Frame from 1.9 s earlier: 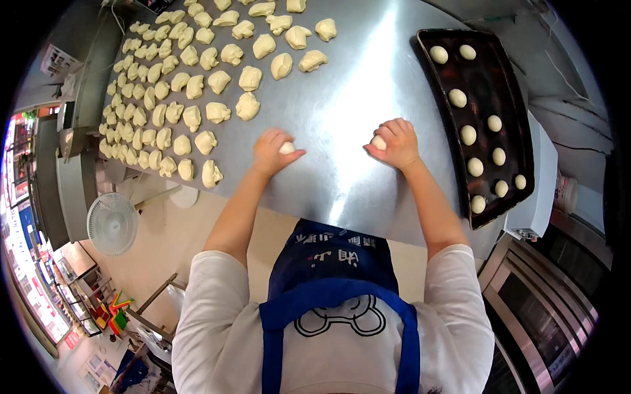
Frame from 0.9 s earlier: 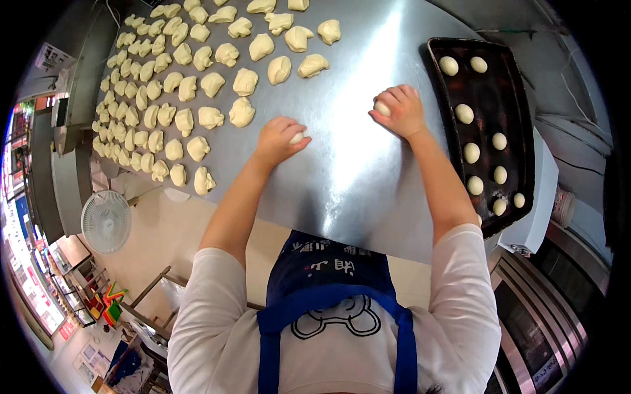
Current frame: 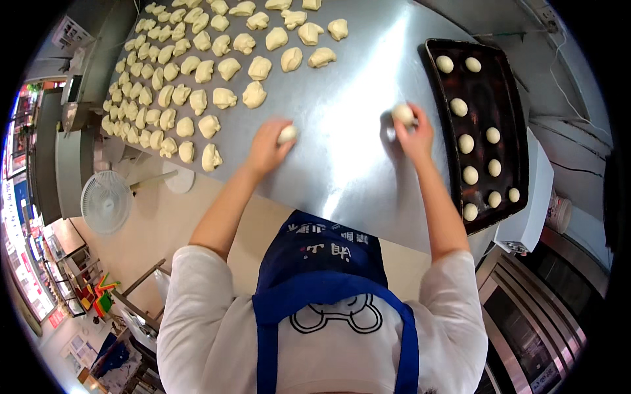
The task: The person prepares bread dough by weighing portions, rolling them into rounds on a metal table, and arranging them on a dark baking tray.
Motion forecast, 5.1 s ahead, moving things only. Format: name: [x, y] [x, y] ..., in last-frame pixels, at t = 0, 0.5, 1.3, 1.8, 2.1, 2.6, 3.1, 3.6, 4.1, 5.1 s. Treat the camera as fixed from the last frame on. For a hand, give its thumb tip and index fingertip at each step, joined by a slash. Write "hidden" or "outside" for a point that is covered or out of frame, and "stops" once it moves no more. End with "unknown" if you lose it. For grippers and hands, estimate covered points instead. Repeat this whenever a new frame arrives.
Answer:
smooth dough ball: [287, 134] [304, 144] hidden hidden [297, 121] [293, 111] [275, 111] [331, 180] [491, 141] [508, 132]
smooth dough ball: [402, 114] hidden hidden hidden [391, 116] [390, 109] [375, 156] [505, 182] [517, 164] [515, 163]
left hand: [290, 144]/[288, 126] [316, 151]/[311, 139] [322, 165]/[316, 157] [325, 157]/[318, 148] [312, 128]/[302, 121] [304, 115]/[296, 102] [281, 113]/[276, 100] [324, 166]/[323, 164] [483, 140]/[481, 128] [498, 137]/[507, 119]
right hand: [396, 125]/[405, 110] [370, 142]/[379, 139] [364, 148]/[372, 145] [364, 144]/[371, 143] [384, 121]/[389, 109] [387, 121]/[392, 94] [378, 162]/[379, 145] [498, 178]/[510, 173] [509, 168]/[521, 166] [498, 225]/[506, 220]

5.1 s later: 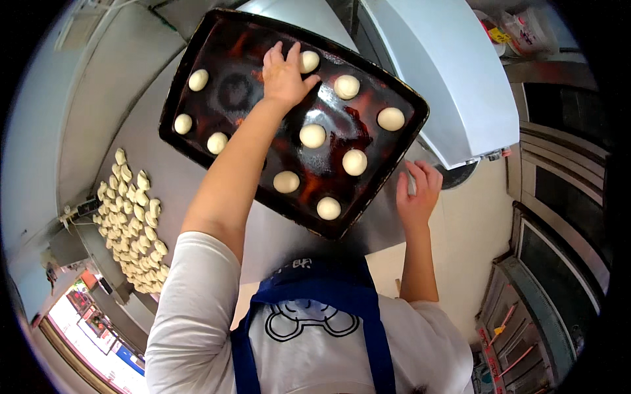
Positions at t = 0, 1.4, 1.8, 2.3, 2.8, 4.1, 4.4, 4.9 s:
smooth dough ball: [308, 61] [301, 74] stops
left hand: [313, 76]/[297, 46] [242, 283]/[236, 275] [234, 294]/[230, 287] [246, 300]/[240, 294] [247, 302]/[244, 297] [240, 291]/[239, 285] [196, 281]/[183, 280] [193, 278]/[181, 277]
right hand: [404, 174]/[407, 162] [340, 245]/[326, 232] [267, 350]/[251, 344] [328, 253]/[328, 260] [245, 313]/[230, 301] [243, 302]/[255, 304] [165, 262]/[165, 276] [183, 276]/[185, 277]

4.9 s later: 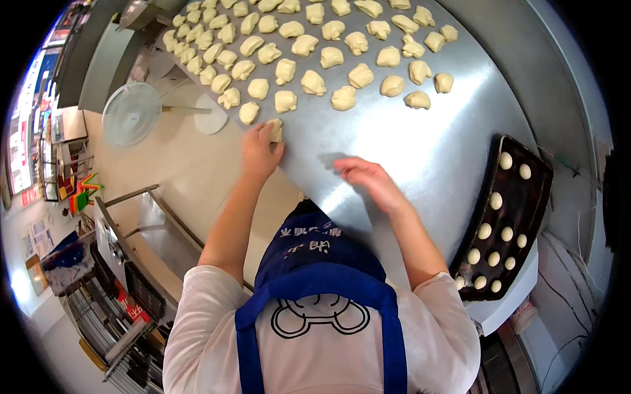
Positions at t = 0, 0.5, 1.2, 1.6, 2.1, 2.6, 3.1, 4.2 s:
pale dough piece: [274, 130] [270, 131] [270, 131] [270, 131] [270, 131] [270, 131] [278, 134] [291, 126]
pale dough piece: [343, 98] [343, 98] [343, 98] [343, 98] [343, 98] [343, 98] [343, 98] [413, 222]
left hand: [279, 144]/[270, 124] [228, 204]/[236, 185] [171, 233]/[182, 237] [166, 231]/[180, 240] [168, 223]/[183, 221] [222, 202]/[222, 192] [278, 143]/[281, 118] [296, 133]/[295, 118]
right hand: [351, 171]/[335, 164] [240, 221]/[215, 196] [182, 246]/[175, 236] [175, 243]/[168, 237] [186, 232]/[173, 227] [255, 202]/[246, 195] [336, 110]/[340, 95] [401, 223]/[411, 217]

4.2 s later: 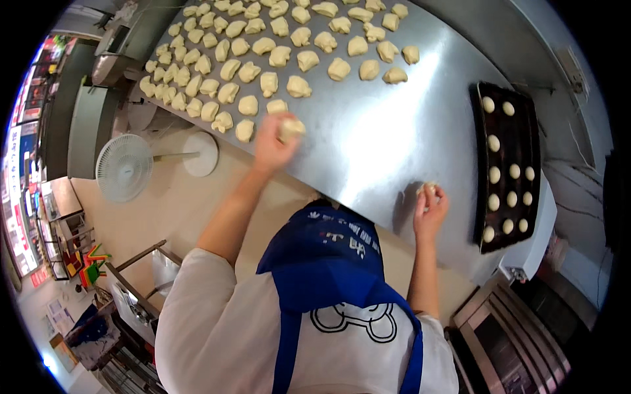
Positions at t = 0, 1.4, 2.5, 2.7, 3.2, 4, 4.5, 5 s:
pale dough piece: [291, 129] [344, 136] [343, 159] [348, 147] [358, 119] hidden hidden hidden
pale dough piece: [429, 189] hidden hidden hidden [404, 107] hidden hidden hidden
left hand: [297, 137]/[292, 123] [354, 122]/[347, 119] [355, 158]/[347, 157] [373, 137]/[365, 134] [364, 129]/[361, 120] [368, 169]/[359, 158] [368, 163]/[366, 148] [365, 148]/[356, 139]
right hand: [418, 195]/[425, 186] [405, 127]/[410, 128] [394, 145]/[401, 143] [384, 121]/[392, 117] [391, 112]/[398, 105] [381, 168]/[391, 168] [385, 144]/[392, 142] [387, 121]/[395, 119]

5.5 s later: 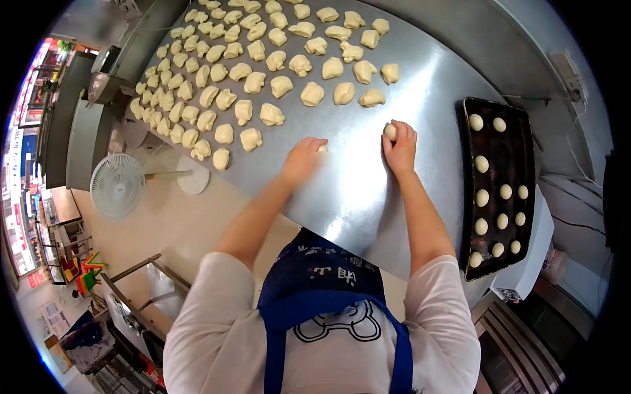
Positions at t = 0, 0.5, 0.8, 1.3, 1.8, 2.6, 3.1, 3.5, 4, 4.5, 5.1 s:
pale dough piece: [322, 150] [305, 164] [295, 173] hidden hidden [322, 170] [493, 160] [501, 159] stops
pale dough piece: [390, 131] hidden hidden hidden hidden [468, 152] [515, 155] [520, 158] stops
pale dough piece: [372, 98] [372, 98] [372, 98] [372, 98] [372, 98] [372, 98] [372, 98] [372, 98] [372, 98] [363, 99] [404, 197]
left hand: [321, 162]/[320, 144] [332, 178]/[326, 164] [311, 180]/[302, 172] [323, 180]/[316, 169] [331, 184]/[325, 176] [321, 165]/[318, 161] [484, 169]/[489, 153] [492, 165]/[502, 150] [362, 188]/[371, 172] [359, 185]/[363, 178] [343, 102]/[340, 85]
right hand: [386, 139]/[393, 123] [357, 182]/[367, 177] [369, 186]/[377, 184] [367, 179]/[375, 171] [362, 170]/[368, 167] [458, 152]/[470, 143] [507, 155]/[521, 154] [499, 219]/[510, 215] [434, 161]/[432, 160] [359, 112]/[359, 105] [397, 205]/[402, 189]

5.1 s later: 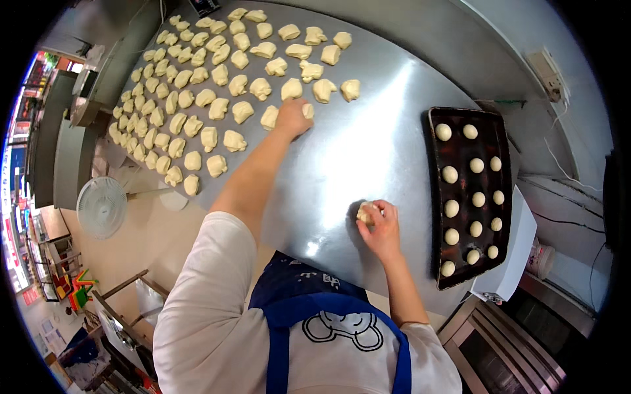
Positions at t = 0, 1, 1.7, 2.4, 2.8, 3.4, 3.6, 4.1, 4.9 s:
pale dough piece: [366, 214] [373, 205] [366, 205] hidden hidden [358, 150] [355, 146] [349, 132] [362, 189]
pale dough piece: [308, 111] [280, 185] hidden hidden hidden [291, 160] [292, 162] [292, 168] [272, 177]
left hand: [307, 120]/[304, 102] [290, 175]/[290, 167] [290, 191]/[286, 189] [304, 171]/[299, 164] [317, 177]/[312, 169] [305, 166]/[297, 161] [307, 184]/[300, 177] [298, 172]/[293, 159] [290, 186]/[281, 176]
right hand: [361, 220]/[365, 205] [378, 186]/[382, 188] [361, 203]/[366, 202] [350, 167]/[357, 166] [335, 171]/[346, 169] [351, 153]/[358, 146] [336, 161]/[342, 158] [345, 138]/[355, 120] [351, 191]/[360, 191]

